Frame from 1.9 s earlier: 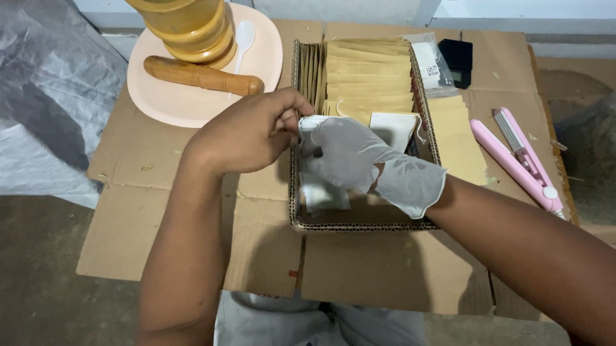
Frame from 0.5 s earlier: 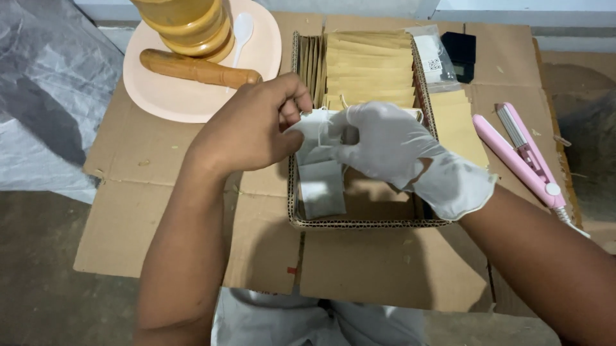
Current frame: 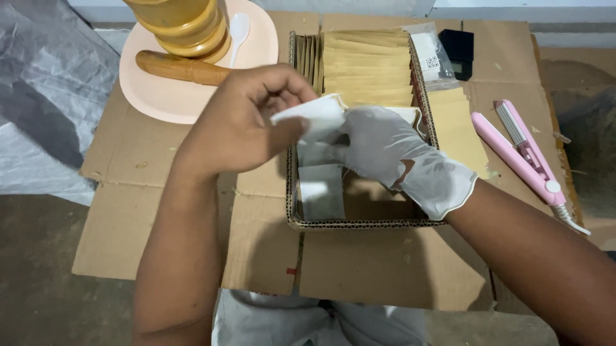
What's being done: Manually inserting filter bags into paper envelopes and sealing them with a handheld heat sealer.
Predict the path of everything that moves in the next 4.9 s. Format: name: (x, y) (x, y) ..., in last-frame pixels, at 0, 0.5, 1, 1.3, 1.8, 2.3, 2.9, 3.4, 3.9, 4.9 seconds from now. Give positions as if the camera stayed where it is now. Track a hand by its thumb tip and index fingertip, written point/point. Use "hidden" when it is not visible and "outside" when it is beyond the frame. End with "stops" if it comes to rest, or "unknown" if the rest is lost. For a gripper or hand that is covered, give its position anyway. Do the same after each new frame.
white drawstring filter bag: (312, 117) (324, 162) (328, 153) (330, 171) (323, 178) (317, 172) (323, 144) (324, 146) (323, 151) (325, 139)
white drawstring filter bag: (321, 192) (321, 192) (321, 192) (321, 192) (321, 192) (321, 192) (310, 174) (311, 175) (299, 181) (301, 166)
left hand: (303, 120)/(310, 107) (317, 160)/(326, 131) (315, 156)/(330, 125) (322, 156)/(326, 122) (312, 163)/(315, 143) (307, 167)/(317, 142) (303, 151)/(314, 118) (309, 143)/(307, 141) (306, 142)/(303, 142) (307, 145)/(311, 131)
right hand: (324, 152)/(335, 141) (348, 138)/(328, 135) (358, 155)/(335, 133) (344, 169)/(343, 170) (335, 172)/(343, 166) (314, 179)/(336, 172) (328, 166)/(329, 142) (330, 166)/(341, 144) (335, 196)/(345, 192) (333, 191)/(338, 181)

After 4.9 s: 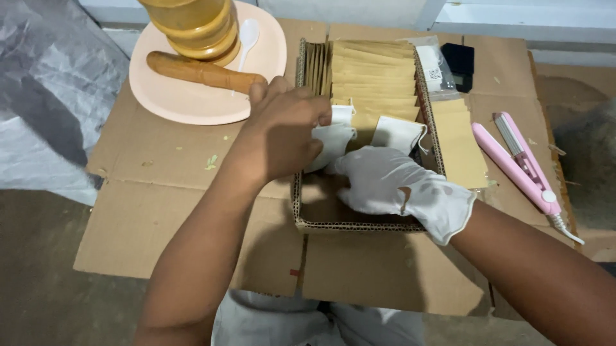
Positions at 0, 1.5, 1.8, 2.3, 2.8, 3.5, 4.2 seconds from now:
left hand: (315, 147)/(319, 134) (314, 146)/(321, 142) (314, 146)/(320, 143) (312, 147)/(320, 141) (314, 147)/(319, 142) (321, 145)/(321, 137) (317, 130)/(330, 127)
right hand: (339, 193)/(343, 183) (327, 186)/(332, 183) (325, 181)/(325, 174) (328, 186)/(337, 176) (336, 183)/(345, 177) (345, 180)/(338, 181) (354, 164)/(357, 143)

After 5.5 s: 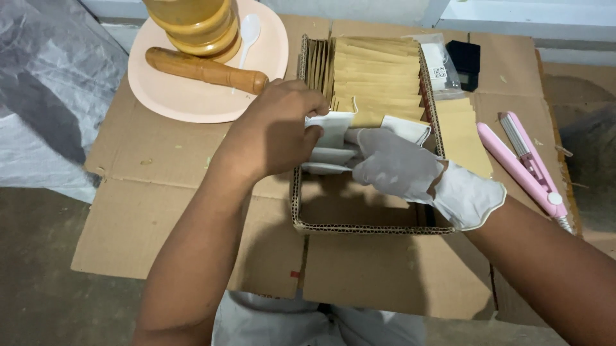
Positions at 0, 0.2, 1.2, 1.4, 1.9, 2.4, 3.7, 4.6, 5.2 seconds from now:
white drawstring filter bag: (406, 129) (406, 129) (406, 129) (406, 129) (406, 129) hidden (402, 142) (397, 133) (397, 136)
white drawstring filter bag: (332, 156) (329, 160) (335, 143) (336, 140) (334, 141) (336, 142) (344, 141) hidden hidden
white drawstring filter bag: (325, 168) (325, 175) (332, 159) (332, 157) (331, 158) (332, 158) (344, 156) (333, 161) (331, 161)
left hand: (314, 127)/(321, 119) (314, 129)/(316, 122) (318, 144)/(320, 120) (313, 142)/(317, 123) (313, 145)/(321, 123) (313, 144)/(320, 124) (336, 157)/(355, 115) (353, 118)/(364, 122) (354, 118)/(362, 120)
right hand: (354, 170)/(345, 147) (345, 172)/(323, 133) (367, 153)/(343, 135) (360, 163)/(337, 133) (365, 168)/(327, 128) (362, 168)/(324, 126) (428, 145)/(409, 128) (414, 129)/(433, 96) (409, 138)/(419, 101)

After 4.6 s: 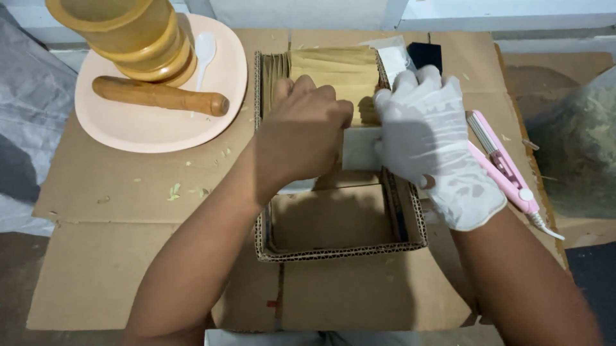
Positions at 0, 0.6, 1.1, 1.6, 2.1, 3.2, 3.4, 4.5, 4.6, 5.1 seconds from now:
pink handheld heat sealer: (501, 163) (501, 163) (501, 163) (501, 163) (486, 155) (464, 114) (455, 109) (416, 111) (416, 111) (424, 98)
white drawstring filter bag: (363, 148) (362, 152) (371, 155) (378, 162) (378, 162) hidden hidden (370, 147) (372, 146) (363, 131)
left hand: (314, 139)/(326, 142) (315, 139)/(323, 140) (360, 171)/(380, 139) (345, 148)/(361, 135) (459, 149)/(463, 138) (474, 162)/(500, 117) (435, 144)/(479, 103) (336, 113)/(353, 117) (344, 116)/(352, 117) (336, 114)/(329, 118)
right hand: (381, 142)/(396, 107) (375, 152)/(381, 115) (379, 158)/(383, 130) (382, 153)/(383, 134) (487, 158)/(476, 138) (484, 137)/(495, 113) (489, 138)/(482, 102) (414, 138)/(436, 91) (414, 137)/(436, 92) (418, 130)/(435, 78)

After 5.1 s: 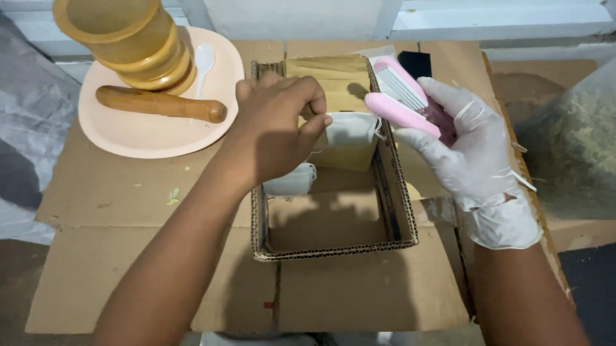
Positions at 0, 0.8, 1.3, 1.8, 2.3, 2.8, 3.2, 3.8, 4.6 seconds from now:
pink handheld heat sealer: (412, 104) (353, 123) stops
white drawstring filter bag: (350, 135) (324, 138) (329, 140) (329, 141) (328, 142) (330, 147) stops
left hand: (325, 119)/(318, 123) (304, 128)/(293, 114) (313, 130)/(299, 102) (311, 129)/(298, 108) (312, 135)/(303, 112) (326, 133)/(323, 117) (320, 131)/(320, 123) stops
right hand: (402, 132)/(416, 84) (359, 139)/(362, 101) (361, 136)/(363, 106) (357, 140)/(363, 104) (355, 138)/(359, 108) (353, 138)/(358, 110) (346, 140)/(355, 89) (345, 143)/(353, 88) (347, 140)/(359, 92)

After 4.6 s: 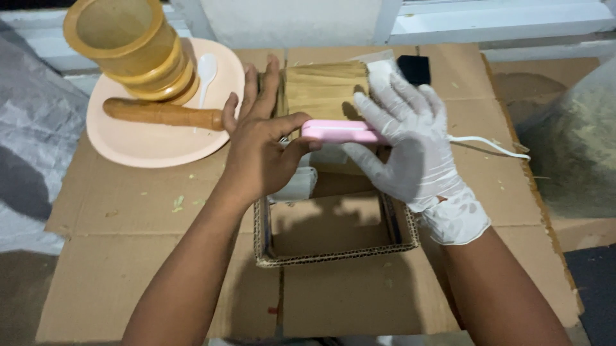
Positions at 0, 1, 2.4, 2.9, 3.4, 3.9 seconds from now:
left hand: (318, 143)/(320, 132) (319, 145)/(316, 131) (311, 143)/(315, 131) (301, 143)/(305, 133) (300, 144)/(305, 130) (307, 144)/(309, 130)
right hand: (345, 146)/(355, 98) (342, 150)/(353, 106) (347, 146)/(349, 112) stops

